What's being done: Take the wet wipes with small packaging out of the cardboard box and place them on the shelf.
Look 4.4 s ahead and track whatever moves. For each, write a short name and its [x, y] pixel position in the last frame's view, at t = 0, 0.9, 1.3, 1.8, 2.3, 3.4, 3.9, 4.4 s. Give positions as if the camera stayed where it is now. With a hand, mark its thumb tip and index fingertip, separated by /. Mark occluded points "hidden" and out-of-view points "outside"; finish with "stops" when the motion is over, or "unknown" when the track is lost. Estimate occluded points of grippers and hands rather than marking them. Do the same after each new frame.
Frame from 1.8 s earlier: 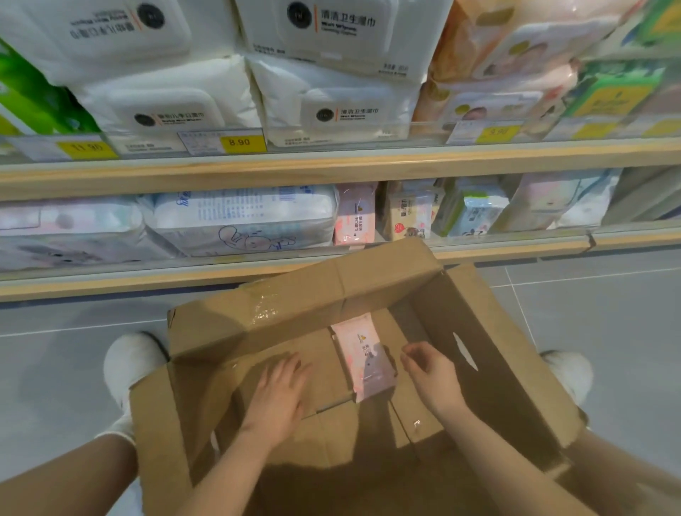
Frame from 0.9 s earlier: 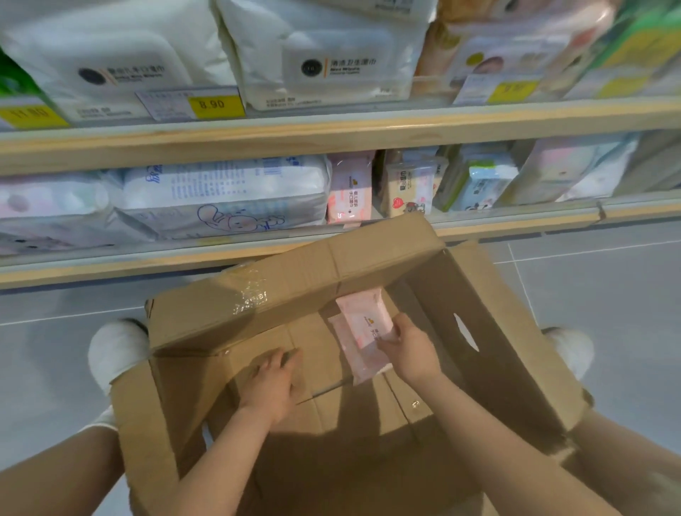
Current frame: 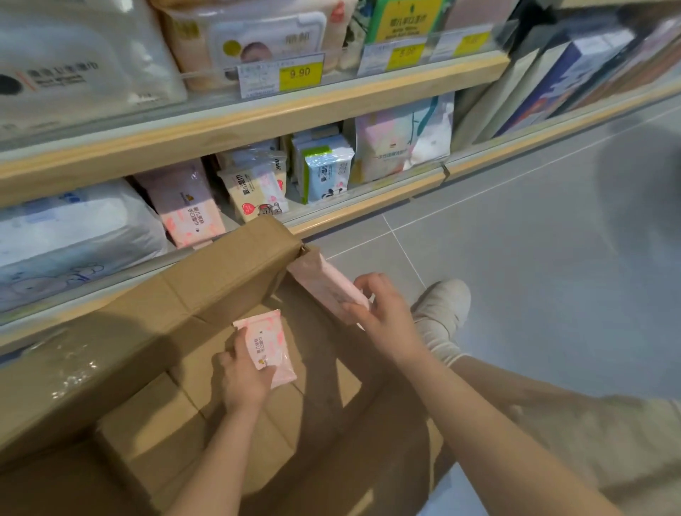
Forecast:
small pink wet wipes pack: [328, 285] [279, 285] [199, 215] [179, 210] [168, 209] hidden hidden hidden
small pink wet wipes pack: [266, 347] [147, 360] [83, 334] [98, 323] [99, 320] [184, 210] [188, 205] [188, 205]
open brown cardboard box: [202, 404] [202, 404] [202, 404] [202, 404] [202, 404] [203, 411] [228, 386] [247, 341]
left hand: [273, 373]/[241, 334] [167, 361]/[146, 321] [94, 338]/[9, 296] [102, 333]/[64, 316] [100, 331]/[65, 314] [162, 329]/[164, 287] [166, 325]/[167, 285] [312, 208]/[296, 172]
right hand: [344, 302]/[350, 291] [309, 275]/[304, 266] [233, 226]/[239, 217] [214, 211]/[212, 203] [205, 216]/[213, 202] [206, 204]/[209, 213] [237, 204]/[248, 194] [364, 171]/[367, 162]

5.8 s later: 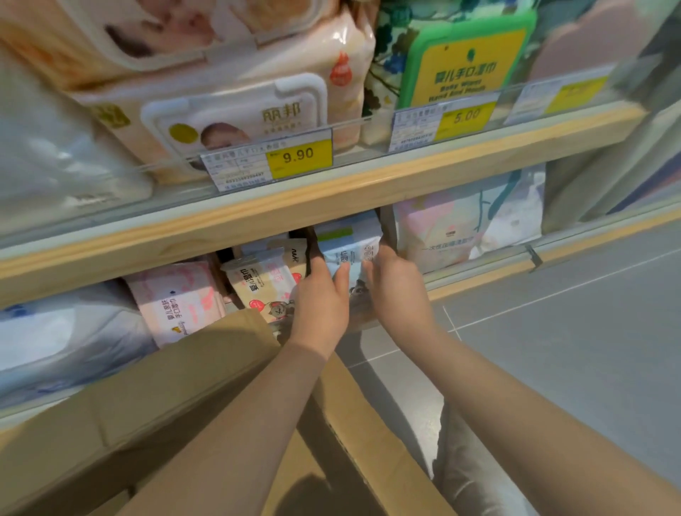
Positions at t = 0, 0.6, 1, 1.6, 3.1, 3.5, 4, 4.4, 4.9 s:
small pink wet wipes pack: [179, 303] [179, 303] [179, 303] [179, 303] [186, 300] [184, 298] [189, 305] [194, 310] [194, 310]
small blue and green wipes pack: [349, 245] [351, 264] stops
large orange baby wipes pack: [181, 27] [181, 27] [181, 27] [181, 27] [181, 27] [181, 27] [181, 27] [247, 30] [236, 19]
left hand: [344, 260]/[330, 269] [249, 368]/[257, 328] [272, 314]/[246, 273] [259, 293]/[253, 284] [196, 366]/[161, 317] [193, 360]/[160, 314] [101, 355]/[87, 248] unknown
right hand: [368, 258]/[376, 259] [303, 348]/[304, 310] [286, 282]/[296, 276] [293, 276]/[296, 279] [199, 302]/[219, 304] [199, 305]/[216, 314] [220, 293]/[244, 227] outside outside

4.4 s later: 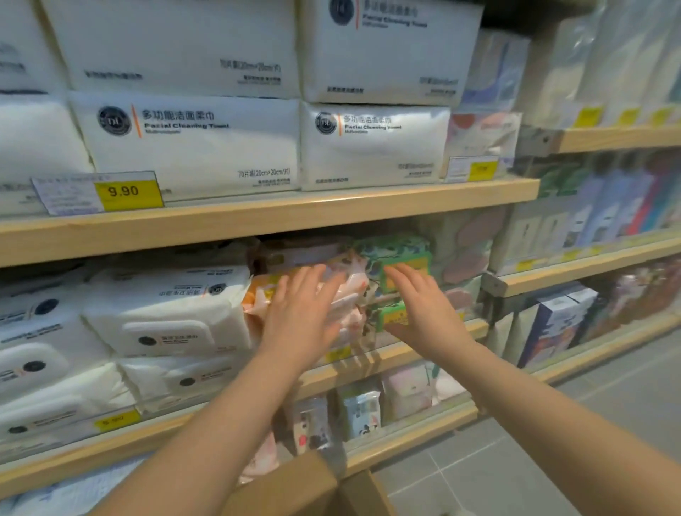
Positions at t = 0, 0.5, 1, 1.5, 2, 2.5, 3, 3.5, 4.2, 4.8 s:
large white cleaning wet wipes pack: [170, 314] [170, 314] [170, 314] [174, 306] [176, 307] [179, 306] [198, 307] [198, 306] [175, 303] [165, 309]
large white baby wet wipes pack: [37, 340] [37, 340] [37, 340] [37, 340] [37, 340] [37, 340] [10, 349] [8, 352] [11, 349] [32, 349]
left hand: [343, 317]/[343, 268] [351, 287]/[321, 291] [347, 282]/[319, 272] [254, 322]/[221, 273] [252, 303]/[225, 261] [246, 302]/[215, 275] [165, 329]/[142, 272] [172, 315]/[134, 285] [54, 314]/[38, 303] outside
right hand: [383, 322]/[384, 264] [374, 295]/[372, 245] [378, 298]/[375, 247] [304, 342]/[298, 271] [268, 293]/[278, 273] [271, 287]/[291, 291] [227, 348]/[188, 286] [217, 339]/[200, 271] [114, 313]/[142, 287] [19, 341]/[45, 319]

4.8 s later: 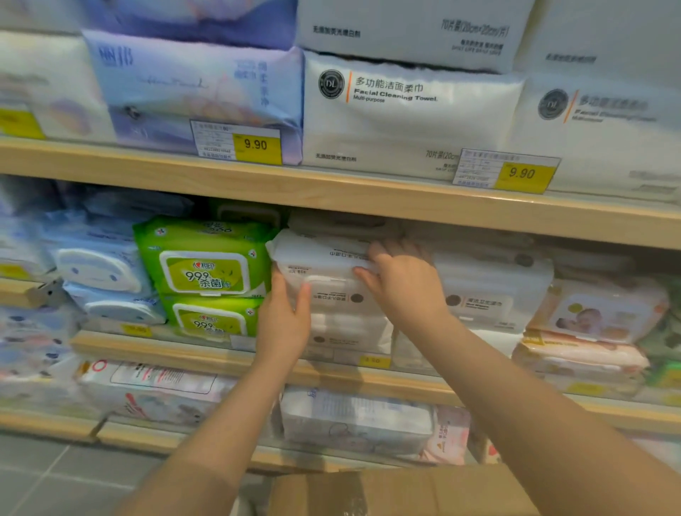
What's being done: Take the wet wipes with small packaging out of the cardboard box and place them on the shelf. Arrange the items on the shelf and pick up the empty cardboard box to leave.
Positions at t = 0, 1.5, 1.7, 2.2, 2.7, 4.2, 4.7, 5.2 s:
open brown cardboard box: [399, 495] [399, 495] [399, 495] [399, 495] [399, 495] [399, 495] outside outside
large white cleaning wet wipes pack: [484, 289] [456, 285] [453, 286] [458, 284] [472, 295] stops
left hand: [305, 281]/[286, 267] [546, 289]/[543, 251] [534, 291]/[531, 261] [557, 274]/[540, 248] [288, 261]/[277, 236] [277, 297]/[259, 272] outside/[278, 515] outside
right hand: [360, 277]/[379, 265] [545, 316]/[554, 263] [554, 323]/[561, 271] [558, 329]/[562, 274] [330, 275]/[331, 235] [360, 329]/[350, 282] outside/[544, 512] outside

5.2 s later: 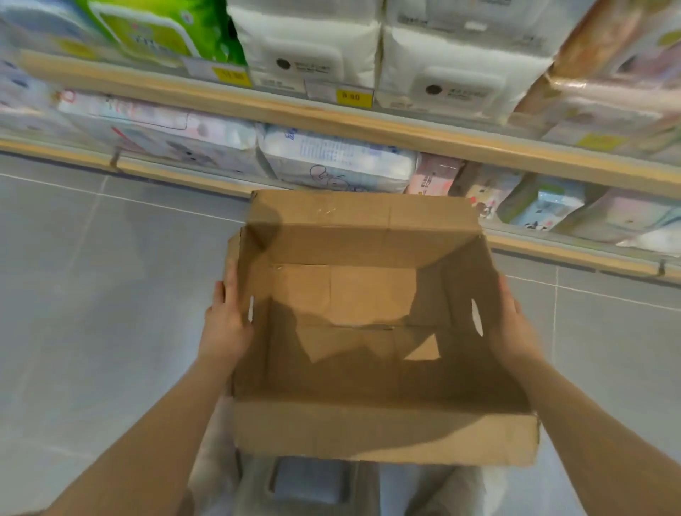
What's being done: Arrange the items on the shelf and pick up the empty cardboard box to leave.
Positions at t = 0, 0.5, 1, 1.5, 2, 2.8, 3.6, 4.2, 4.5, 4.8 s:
open brown cardboard box: [367, 325] [269, 327] [103, 268] outside outside outside outside outside outside outside
left hand: [248, 307]/[229, 260] outside unknown
right hand: [494, 326]/[502, 273] [315, 225]/[286, 113] unknown

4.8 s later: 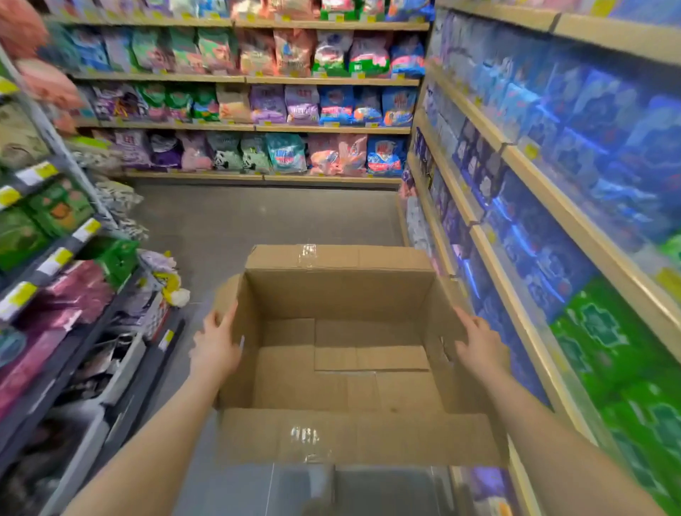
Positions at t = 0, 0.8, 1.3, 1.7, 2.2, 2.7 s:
open brown cardboard box: [351, 360] [367, 193] [362, 155] [361, 134] [363, 143] [354, 189]
left hand: [236, 342]/[234, 301] [302, 182]/[302, 161] [311, 149]/[310, 132] [318, 129]/[318, 115] [330, 141]/[329, 131] [325, 188]/[325, 180]
right hand: [459, 345]/[455, 308] [431, 188]/[432, 168] [412, 151]/[413, 136] [403, 132]/[406, 122] [394, 139]/[399, 133] [382, 192]/[384, 184]

